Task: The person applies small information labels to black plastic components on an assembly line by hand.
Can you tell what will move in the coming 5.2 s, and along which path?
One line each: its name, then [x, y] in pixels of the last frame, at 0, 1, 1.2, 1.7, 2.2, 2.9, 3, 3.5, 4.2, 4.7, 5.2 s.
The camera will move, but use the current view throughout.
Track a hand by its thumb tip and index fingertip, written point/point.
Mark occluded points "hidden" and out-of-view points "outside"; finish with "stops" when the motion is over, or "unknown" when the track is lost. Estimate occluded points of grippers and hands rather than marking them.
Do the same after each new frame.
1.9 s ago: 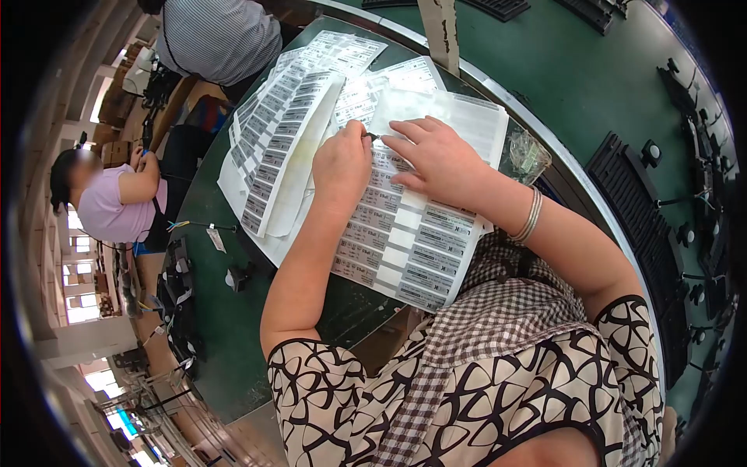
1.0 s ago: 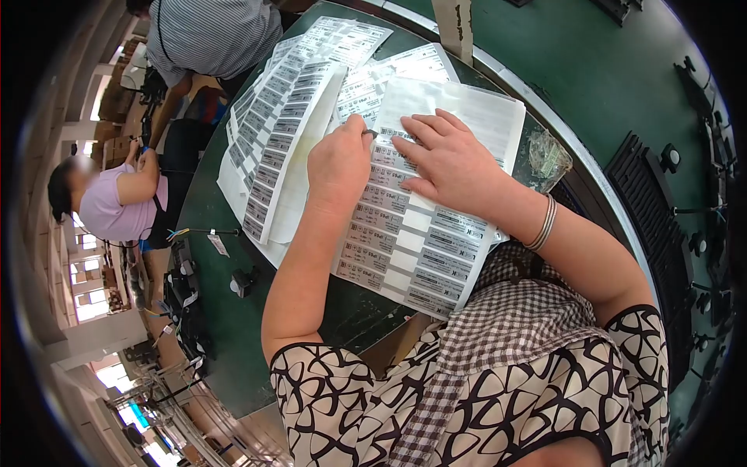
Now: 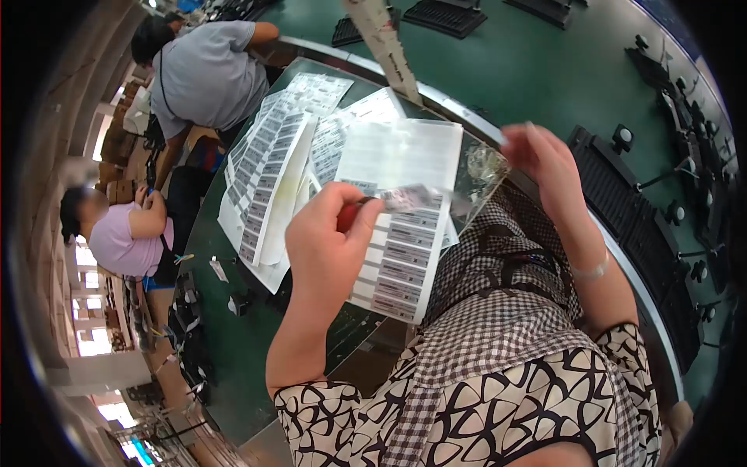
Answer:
small red-handled blade tool: [351, 212] [479, 206] [482, 203] [484, 200] [489, 199] [488, 172] [500, 165] [519, 148] [530, 135] [562, 84] [585, 75]
silver information label: [409, 197] [517, 225] [518, 223] [516, 223] [519, 222] [548, 178] [558, 174] [576, 158] [586, 146] [613, 90] [630, 84]
black floodlight with sensor: [603, 175] [603, 175] [603, 175] [603, 175] [603, 175] [603, 175] [603, 175] [585, 155] [592, 153] stops
left hand: [381, 209]/[366, 208] [488, 214]/[477, 205] [490, 211]/[478, 206] [491, 207]/[480, 203] [494, 205]/[486, 202] [505, 167]/[501, 167] [518, 163]/[514, 163] [537, 147]/[533, 149] [548, 133]/[545, 135] [582, 83]/[578, 86] [602, 74]/[596, 76]
right hand: [520, 126]/[493, 136] [542, 192]/[497, 191] [542, 193]/[498, 192] [540, 193]/[496, 192] [543, 192]/[499, 195] [617, 203]/[615, 188] [648, 196]/[655, 187] [643, 123]/[638, 125] [637, 109]/[632, 118] [637, 107]/[631, 110] [636, 110]/[629, 113]

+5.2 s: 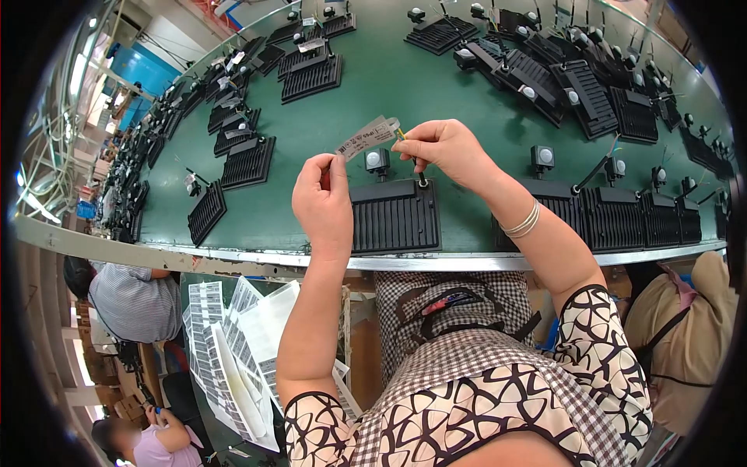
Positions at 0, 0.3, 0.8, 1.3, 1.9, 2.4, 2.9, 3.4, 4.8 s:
small red-handled blade tool: [326, 177] [342, 180] [360, 187] [359, 192] [364, 193] [354, 189] [356, 185] [345, 182] [312, 177]
silver information label: [368, 138] [382, 148] [396, 164] [394, 167] [399, 170] [392, 167] [393, 165] [397, 156] hidden
black floodlight with sensor: [393, 218] [393, 217] [398, 218] [398, 218] [399, 217] [399, 218] [397, 218] [393, 217] [303, 154]
left hand: [339, 157]/[339, 162] [355, 162]/[352, 168] [372, 175]/[367, 179] [371, 179]/[367, 182] [376, 180]/[371, 182] [367, 176]/[361, 179] [368, 174]/[363, 178] [363, 176]/[360, 175] [326, 178]/[313, 163]
right hand: [399, 146]/[400, 150] [405, 151]/[403, 136] [420, 172]/[415, 141] [415, 174]/[409, 155] [421, 176]/[417, 157] [415, 167]/[413, 164] [414, 162]/[414, 162] [418, 157]/[418, 161] [585, 223]/[585, 215]

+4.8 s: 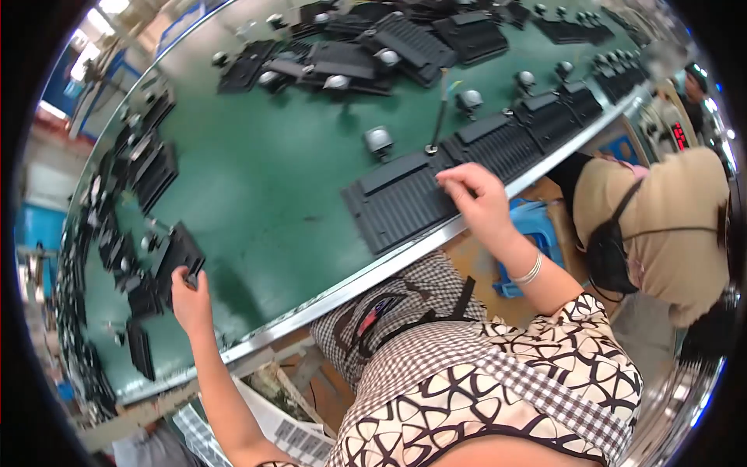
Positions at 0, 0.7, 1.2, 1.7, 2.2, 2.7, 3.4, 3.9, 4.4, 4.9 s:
small red-handled blade tool: [190, 280] hidden hidden [268, 460] [260, 460] [258, 458] outside outside [302, 451] [314, 463]
silver information label: hidden hidden hidden hidden [266, 459] [262, 453] [271, 464] outside [316, 450] [309, 418]
black floodlight with sensor: [403, 201] [397, 203] [267, 265] [260, 266] stops
black floodlight with sensor: [496, 149] [481, 160] [351, 214] [340, 210] stops
black floodlight with sensor: [546, 120] [538, 128] [437, 155] [429, 154] stops
black floodlight with sensor: [580, 103] [583, 101] [517, 113] [501, 124] stops
left hand: [201, 275]/[185, 268] [395, 224]/[379, 199] [239, 290]/[231, 285] [258, 458]/[257, 450] [262, 462]/[262, 463] [258, 458]/[259, 460] [281, 461]/[279, 465] outside [309, 449]/[298, 458] [318, 458]/[303, 466]
right hand: [448, 184]/[445, 176] [552, 97]/[571, 99] [471, 136]/[493, 113] [311, 394]/[300, 396] [290, 460]/[261, 453] [287, 456]/[261, 450] [258, 454]/[244, 441] [221, 384]/[233, 394] [268, 387]/[280, 410] [289, 361]/[291, 381]

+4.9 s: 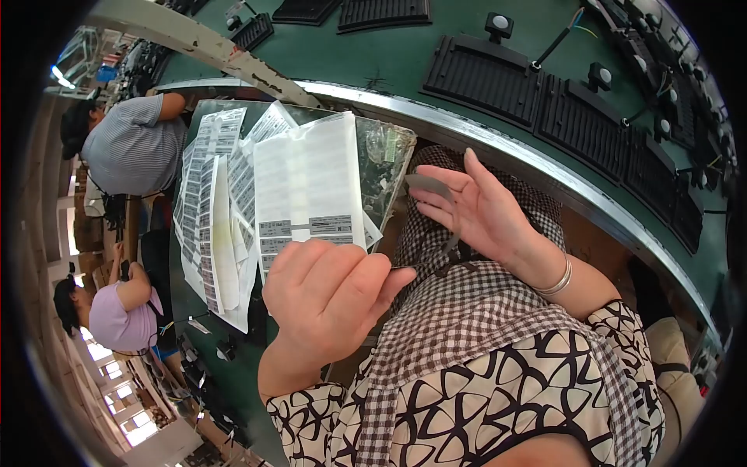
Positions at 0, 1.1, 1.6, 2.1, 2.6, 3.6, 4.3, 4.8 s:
small red-handled blade tool: [399, 270] [397, 198] [404, 192] [403, 189] [367, 177] [394, 108] outside [481, 15]
silver information label: [441, 216] [441, 211] [443, 210] [444, 208] [428, 156] [463, 88] outside [532, 11]
left hand: [406, 269]/[382, 261] [407, 203]/[393, 196] [412, 196]/[398, 193] [412, 194]/[400, 191] [392, 167]/[389, 170] [416, 97]/[414, 100] outside [502, 8]/[497, 13]
right hand: [469, 151]/[417, 174] [456, 169]/[414, 182] [457, 171]/[416, 186] [456, 173]/[416, 190] [516, 141]/[474, 142] [552, 13]/[540, 18] [546, 11]/[533, 17] [550, 24]/[543, 17]

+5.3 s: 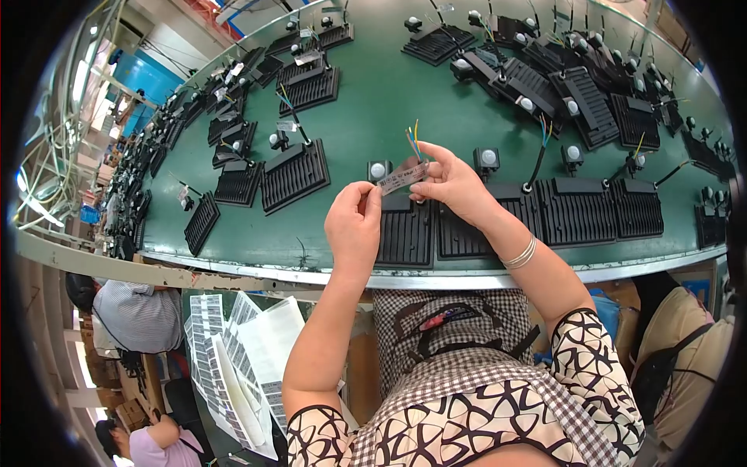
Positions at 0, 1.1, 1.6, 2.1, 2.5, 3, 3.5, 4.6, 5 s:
small red-handled blade tool: [364, 201] [351, 206] [355, 210] [352, 207] [354, 206] [321, 211] [348, 186] [361, 242] [364, 199]
silver information label: [403, 176] [387, 190] [391, 191] [388, 189] [388, 188] [394, 167] [396, 180] [401, 199] [385, 186]
left hand: [375, 190]/[372, 194] [363, 195]/[358, 199] [366, 197]/[361, 200] [363, 195]/[358, 198] [364, 195]/[358, 198] [332, 195]/[332, 200] [374, 183]/[365, 173] [383, 239]/[364, 222] [385, 197]/[374, 190]
right hand: [414, 186]/[413, 147] [406, 192]/[401, 176] [409, 193]/[405, 173] [413, 183]/[407, 175] [415, 178]/[412, 175] [421, 168]/[420, 169] [420, 172]/[419, 171] [424, 193]/[423, 189] [414, 182]/[418, 179]

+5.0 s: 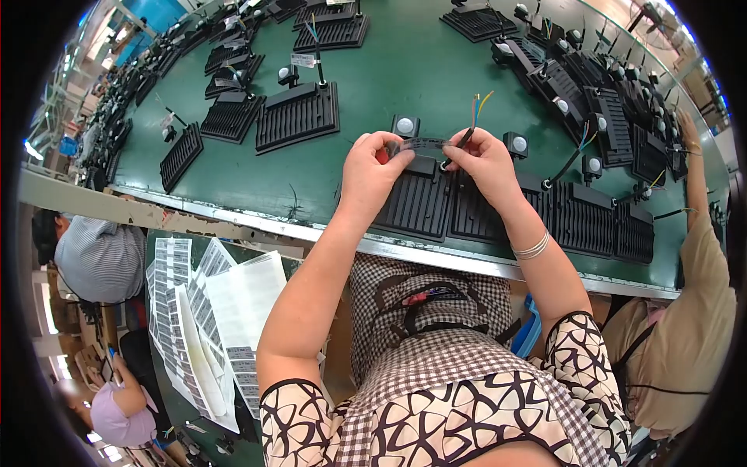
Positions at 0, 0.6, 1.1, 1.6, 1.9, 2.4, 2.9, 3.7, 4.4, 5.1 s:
small red-handled blade tool: [385, 153] [368, 142] [365, 173] [255, 262] [256, 270] [258, 269] [200, 304] [223, 352] [221, 347] hidden
silver information label: [423, 144] [431, 135] [411, 111] [318, 29] [252, 55] [184, 80] hidden hidden hidden hidden
silver information label: hidden hidden hidden hidden hidden hidden [239, 351] [239, 351] [228, 352] [281, 397]
black floodlight with sensor: [406, 198] [406, 197] [374, 142] [302, 70] [248, 91] [196, 107] [196, 107] hidden hidden hidden
left hand: [409, 156]/[398, 146] [390, 140]/[384, 140] [367, 181]/[363, 147] [266, 260]/[252, 240] [263, 267]/[249, 249] [265, 264]/[251, 247] [202, 313]/[206, 300] [222, 354]/[218, 354] [222, 349]/[218, 353] [286, 414]/[278, 414]
right hand: [446, 148]/[450, 145] [454, 148]/[453, 135] [376, 223]/[379, 173] [316, 127]/[322, 78] [245, 142]/[259, 93] [225, 121]/[218, 107] [294, 218]/[287, 209] [255, 365]/[226, 351] [262, 361]/[231, 342] [231, 328]/[235, 322]

